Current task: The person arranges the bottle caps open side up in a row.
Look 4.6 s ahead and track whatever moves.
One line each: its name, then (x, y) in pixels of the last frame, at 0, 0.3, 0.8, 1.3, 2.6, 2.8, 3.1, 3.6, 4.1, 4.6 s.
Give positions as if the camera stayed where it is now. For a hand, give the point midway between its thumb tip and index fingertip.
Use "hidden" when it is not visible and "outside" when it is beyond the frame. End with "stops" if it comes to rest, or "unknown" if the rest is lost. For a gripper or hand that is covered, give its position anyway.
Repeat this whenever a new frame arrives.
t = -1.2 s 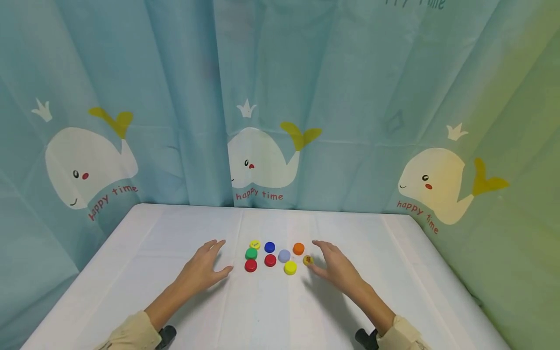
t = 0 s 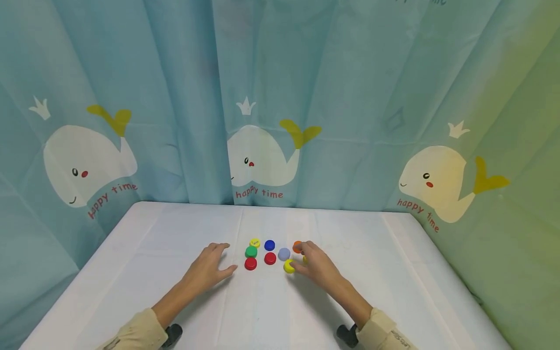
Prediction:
left hand: (231, 258) (236, 258) (244, 261) (245, 264) (245, 271) (245, 272) (245, 272) (246, 272) (248, 270) (248, 266)
right hand: (293, 259) (285, 258) (272, 260) (261, 262) (252, 269) stops

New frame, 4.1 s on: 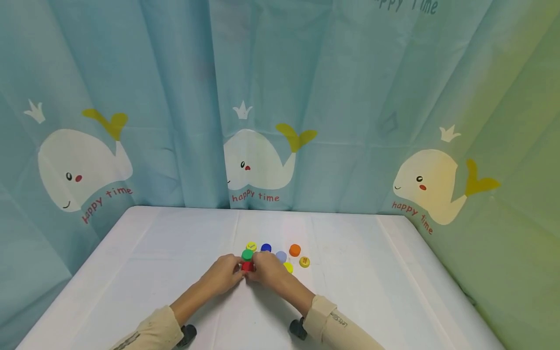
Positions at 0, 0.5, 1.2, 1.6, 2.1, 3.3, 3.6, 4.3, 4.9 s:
red bottle cap: (247, 266) (247, 265) (247, 263) (248, 263) (247, 269) (246, 284) (245, 289) (244, 297) (245, 297)
left hand: (244, 273) (245, 269) (246, 268) (249, 267) (249, 273) (244, 289) (245, 295) stops
right hand: (248, 273) (248, 270) (248, 267) (251, 267) (251, 274) (247, 288) (246, 293) (246, 300) (247, 301)

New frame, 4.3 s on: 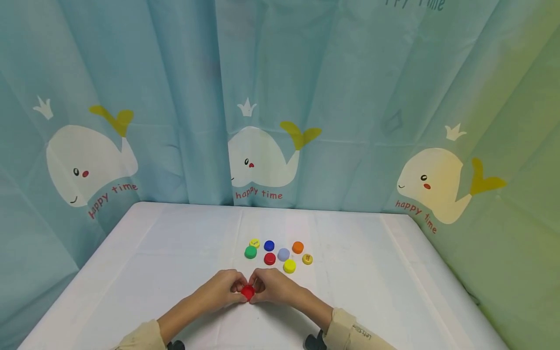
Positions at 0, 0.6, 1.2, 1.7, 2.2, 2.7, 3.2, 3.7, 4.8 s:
left hand: (246, 297) (246, 295) (242, 282) (240, 267) (241, 260) (241, 258) (242, 255) (244, 253) (247, 255)
right hand: (249, 296) (250, 297) (260, 281) (258, 261) (257, 257) stops

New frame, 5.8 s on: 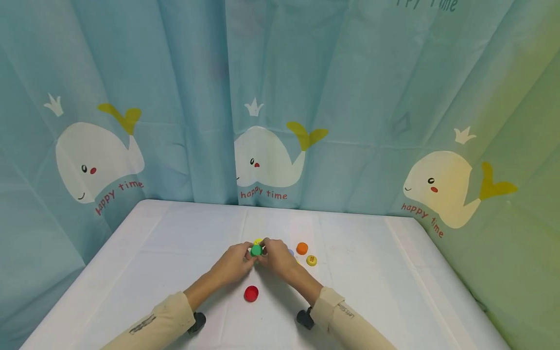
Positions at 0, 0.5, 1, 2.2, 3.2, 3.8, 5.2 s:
green bottle cap: (256, 250) (255, 252) (257, 254) (271, 265) (275, 275) (272, 283) (269, 290)
left hand: (254, 255) (252, 253) (255, 254) (268, 267) (272, 282) (269, 290) (267, 297)
right hand: (258, 255) (256, 255) (259, 257) (272, 271) (277, 283) (275, 291) (271, 299)

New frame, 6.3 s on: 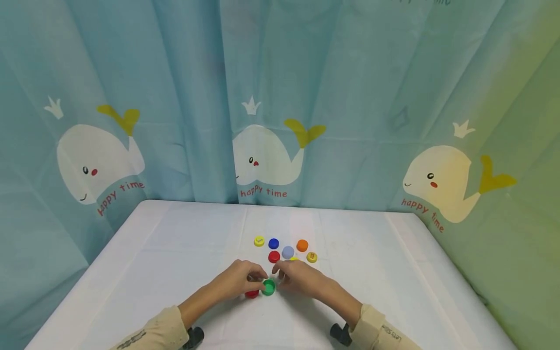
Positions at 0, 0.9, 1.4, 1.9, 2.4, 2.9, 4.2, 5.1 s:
left hand: (267, 287) (255, 254) (252, 247) (252, 244) (254, 241) (254, 242) (253, 245) (255, 248)
right hand: (276, 283) (277, 255) (275, 246) (270, 243) (265, 242) stops

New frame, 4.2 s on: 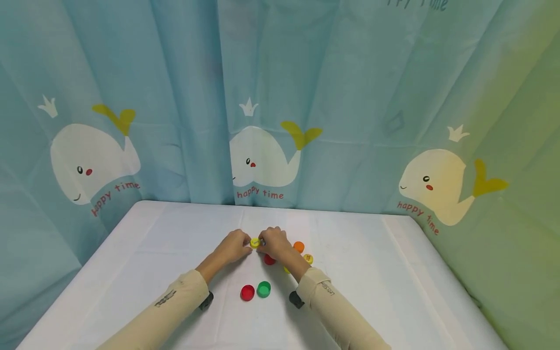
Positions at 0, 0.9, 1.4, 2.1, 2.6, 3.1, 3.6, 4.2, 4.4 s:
yellow bottle cap with printed top: (255, 242) (255, 243) (255, 243) (258, 246) (262, 251) (265, 258) (269, 259) stops
left hand: (249, 247) (251, 249) (251, 248) (256, 248) (261, 253) (265, 260) (268, 262) stops
right hand: (257, 247) (257, 246) (256, 246) (259, 249) (262, 256) (267, 260) (271, 263) (271, 266) (271, 268)

